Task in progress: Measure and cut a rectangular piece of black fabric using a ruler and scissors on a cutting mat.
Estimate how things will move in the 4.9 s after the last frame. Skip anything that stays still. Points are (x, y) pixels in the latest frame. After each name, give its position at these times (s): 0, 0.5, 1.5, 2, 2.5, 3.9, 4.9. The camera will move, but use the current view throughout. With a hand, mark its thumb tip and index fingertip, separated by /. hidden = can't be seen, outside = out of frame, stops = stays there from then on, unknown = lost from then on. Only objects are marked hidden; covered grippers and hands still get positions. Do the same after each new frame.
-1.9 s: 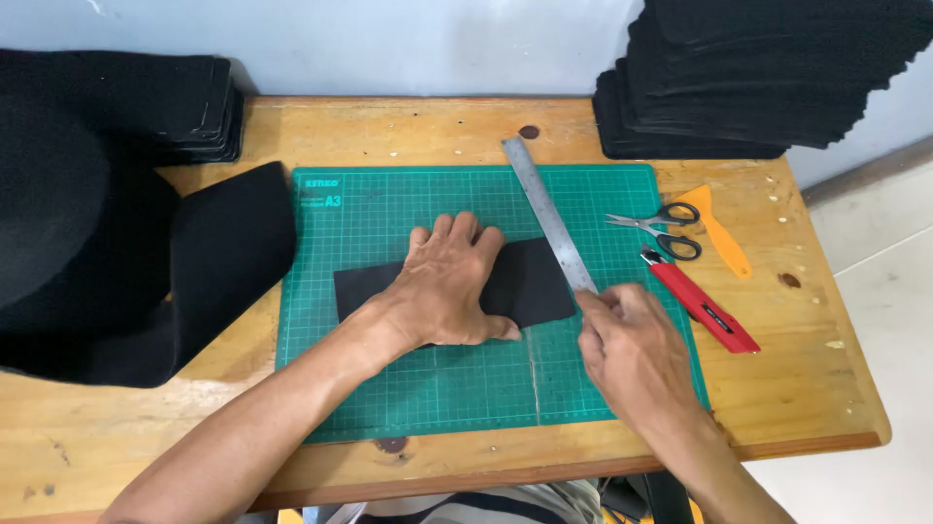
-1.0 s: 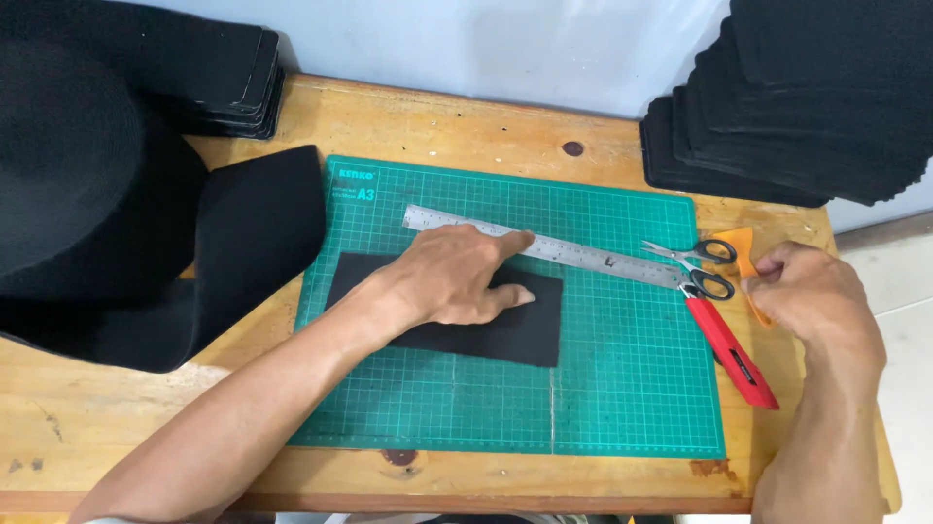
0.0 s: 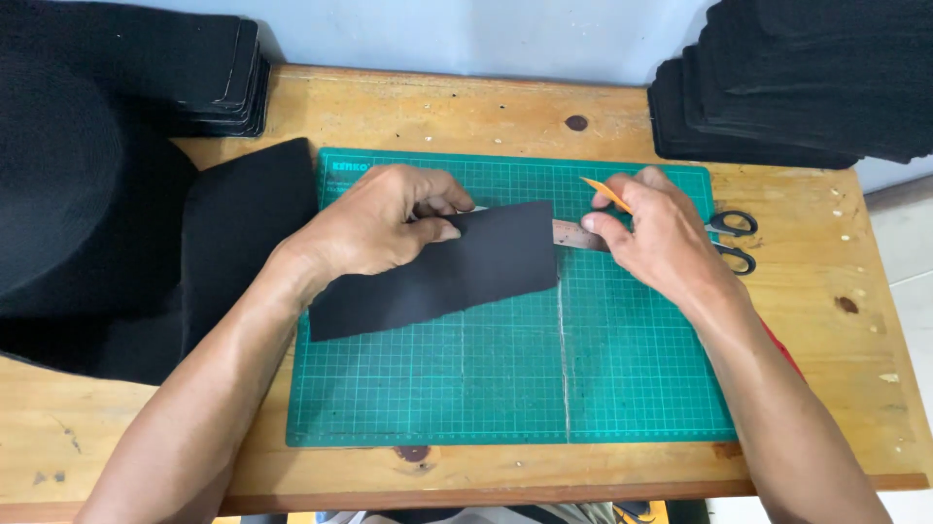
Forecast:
rectangular black fabric piece: (437, 274) (457, 244) (496, 261) (488, 250) (514, 299) (513, 309) (509, 308)
steel ruler: (566, 233) (583, 204) (591, 181) stops
orange plastic scraper: (612, 196) (623, 208) (603, 213) (557, 275) (588, 287) (588, 180) (523, 181)
left hand: (449, 230)/(467, 214) (460, 206)/(474, 185) (525, 318)/(528, 315) (442, 277)/(484, 259) (501, 369)/(500, 313) (504, 394)/(502, 353) (506, 399)/(500, 360)
right hand: (597, 217)/(599, 204) (607, 220)/(618, 205) (614, 239)/(596, 193) (573, 299)/(558, 257) (591, 325)/(587, 271) (578, 199)/(589, 166) (535, 194)/(524, 176)

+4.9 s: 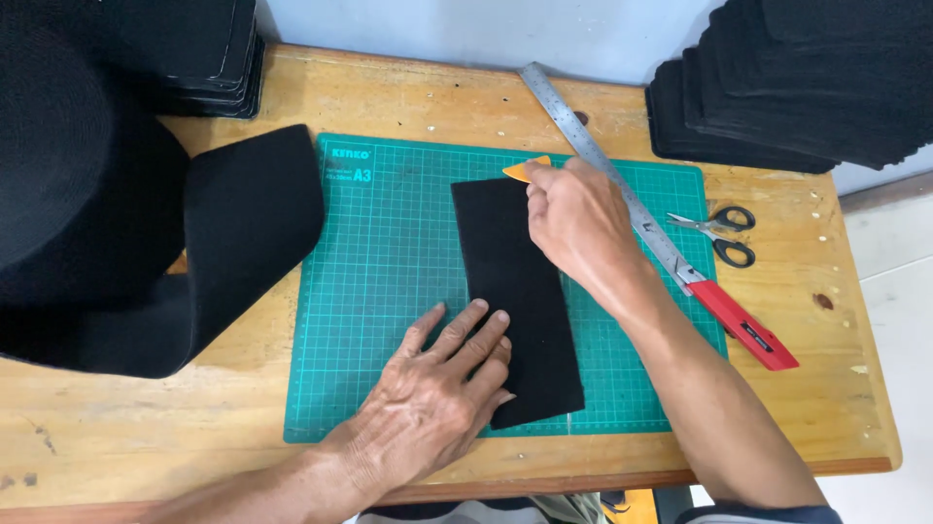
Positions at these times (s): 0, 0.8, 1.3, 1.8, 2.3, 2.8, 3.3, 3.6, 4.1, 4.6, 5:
rectangular black fabric piece: (516, 298) (500, 302) (505, 297) (485, 296) (512, 304) (504, 275) (505, 308) (490, 299) (488, 294) (500, 292) (503, 295)
orange plastic scraper: (531, 172) (508, 209) (516, 247) (497, 258) (468, 182) (496, 307) (458, 174) (494, 220) (506, 247) (510, 231) (534, 272)
left hand: (512, 389)/(506, 350) (514, 413)/(501, 383) (507, 411)/(502, 369) (504, 409)/(499, 375) (507, 409)/(500, 371) (498, 404)/(498, 373) (503, 408)/(498, 374) (503, 411)/(497, 376) (505, 408)/(498, 381) (507, 410)/(502, 366) (505, 407)/(499, 383)
right hand: (538, 186)/(525, 168) (510, 236)/(496, 207) (527, 276)/(503, 251) (500, 294)/(493, 250) (489, 189)/(473, 177) (504, 349)/(490, 301) (466, 190)/(452, 175) (504, 240)/(485, 219) (513, 278)/(499, 244) (524, 254)/(498, 229) (539, 307)/(527, 263)

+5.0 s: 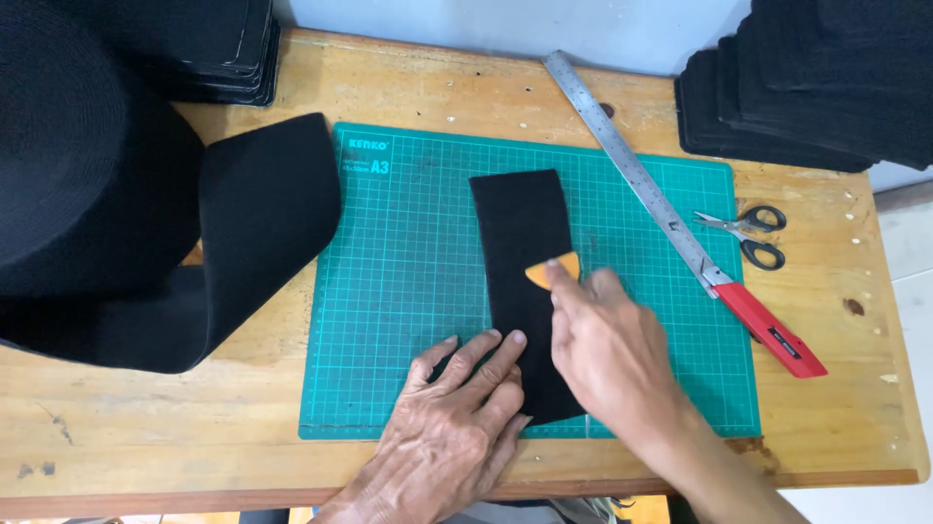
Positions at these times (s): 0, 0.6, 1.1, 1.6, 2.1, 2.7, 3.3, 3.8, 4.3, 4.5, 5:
rectangular black fabric piece: (525, 295) (534, 296) (537, 295) (538, 298) (542, 272) (503, 234) (534, 284) (529, 286) stops
orange plastic scraper: (555, 271) (573, 272) (555, 198) (617, 198) (673, 216) (660, 230) (585, 310) (551, 193) (575, 256) (565, 326) (511, 159)
left hand: (525, 410)/(519, 386) (529, 414)/(521, 376) (528, 413)/(518, 385) (494, 368)/(521, 316) (536, 307)/(549, 201) (489, 332)/(466, 254) (559, 428)/(551, 357) (554, 433)/(548, 363) (556, 440)/(547, 360) (554, 438)/(547, 359) (559, 446)/(545, 360)
right hand: (560, 307)/(548, 261) (583, 303)/(561, 267) (563, 217)/(544, 190) (623, 213)/(617, 194) (675, 229)/(673, 200) (661, 244)/(653, 206) (595, 346)/(571, 312) (559, 220)/(540, 193) (591, 285)/(552, 259) (576, 360)/(558, 322) (526, 168)/(507, 157)

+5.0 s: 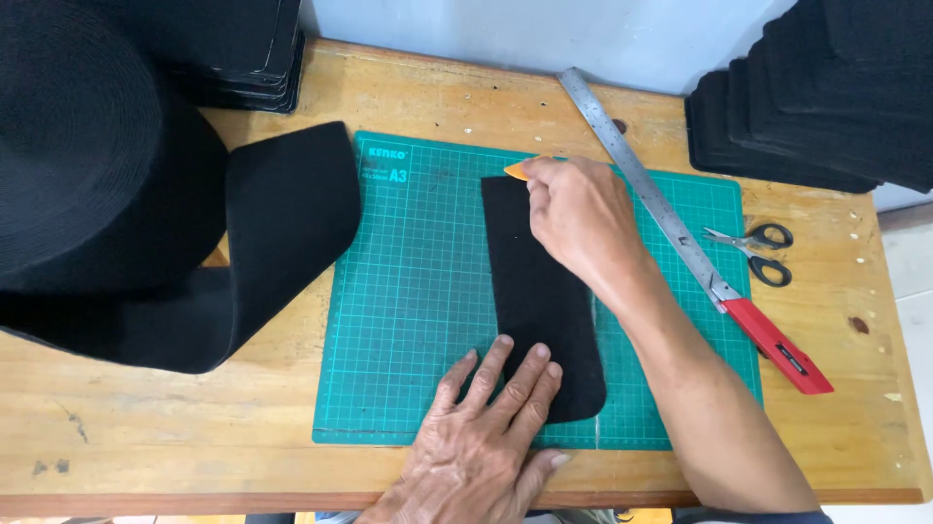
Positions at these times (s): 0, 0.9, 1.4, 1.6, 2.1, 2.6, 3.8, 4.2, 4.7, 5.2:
rectangular black fabric piece: (541, 298) (525, 301) (533, 270) (537, 291) (537, 289) (531, 297) (538, 281) (526, 313) (536, 285) (540, 296)
orange plastic scraper: (525, 170) (508, 194) (534, 295) (533, 331) (520, 339) (474, 171) (521, 323) (488, 191) (540, 322) (509, 181)
left hand: (570, 453)/(557, 368) (566, 453)/(554, 367) (566, 457)/(545, 374) (557, 456)/(550, 376) (550, 443)/(547, 375) (554, 454)/(546, 373) stops
right hand: (540, 179)/(521, 168) (516, 210)/(504, 198) (548, 330)/(529, 296) (545, 369)/(528, 331) (536, 381)/(514, 341) (499, 181)/(487, 185) (538, 362)/(516, 322) (500, 213)/(486, 196) (551, 359)/(535, 318) (536, 192)/(527, 201)

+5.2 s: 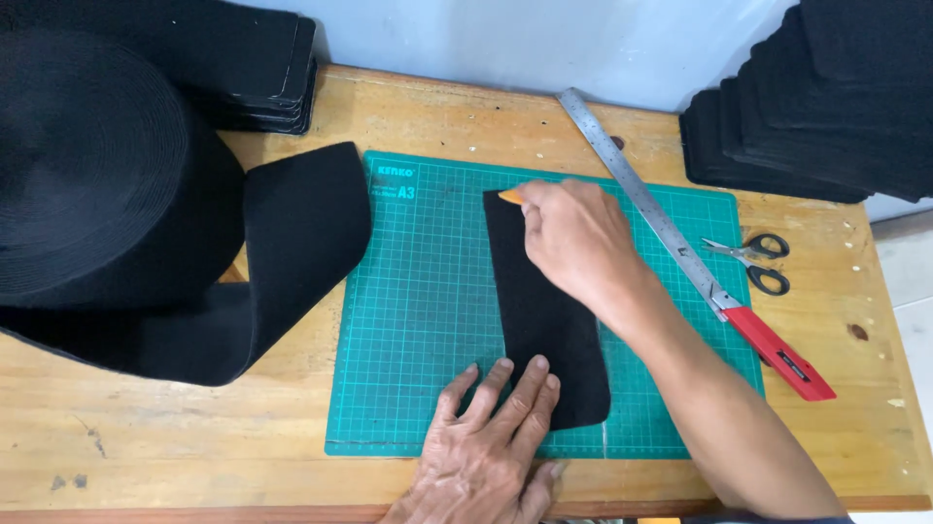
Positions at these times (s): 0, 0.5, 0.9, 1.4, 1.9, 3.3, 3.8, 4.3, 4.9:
rectangular black fabric piece: (545, 306) (533, 306) (539, 303) (542, 304) (556, 320) (492, 193) (514, 234) (526, 253) (493, 224)
orange plastic scraper: (513, 195) (553, 257) (565, 242) (573, 249) (612, 171) (690, 241) (710, 224) stops
left hand: (560, 458)/(555, 379) (562, 458)/(555, 380) (558, 459)/(555, 379) (558, 460)/(555, 382) (578, 457)/(551, 396) (396, 157)/(404, 145) (432, 240)/(422, 187) (473, 286)/(445, 249) (498, 275)/(497, 243)
right hand: (539, 205)/(531, 214) (561, 287)/(542, 260) (576, 262)/(548, 242) (575, 274)/(558, 245) (610, 188)/(605, 190) (647, 246)/(670, 206) (694, 235)/(712, 211) (780, 277)/(781, 272) (771, 279)/(775, 253)

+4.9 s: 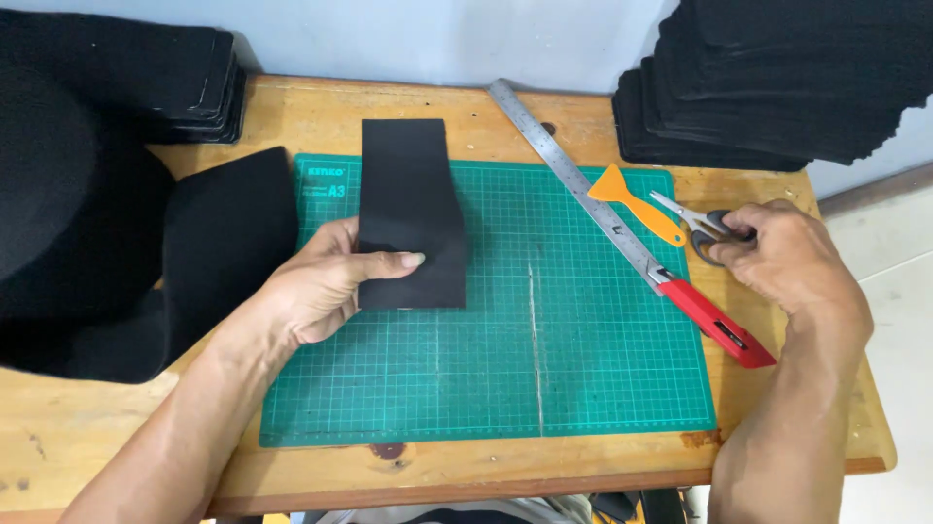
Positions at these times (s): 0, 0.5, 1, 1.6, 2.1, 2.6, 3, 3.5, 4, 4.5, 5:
rectangular black fabric piece: (411, 215) (404, 207) (401, 229) (421, 226) (376, 158) (386, 165) (393, 172) (394, 174) (396, 174) (399, 175) (406, 186)
black-handled scissors: (700, 227) (655, 207) (525, 214) (510, 200) (507, 243) (498, 247) stops
left hand: (417, 265)/(420, 234) (440, 245)/(400, 240) (467, 293)/(456, 232) (490, 228)/(484, 214) (433, 161)/(409, 141) (438, 171)/(415, 153) (442, 178)/(425, 159) (447, 178)/(427, 161) (452, 181)/(432, 161) (447, 179)/(427, 163) (456, 189)/(436, 173)
right hand: (710, 252)/(715, 226) (626, 261)/(643, 223) (502, 247)/(533, 210) (478, 232)/(514, 202) (495, 269)/(498, 280) (489, 275)/(494, 290) stops

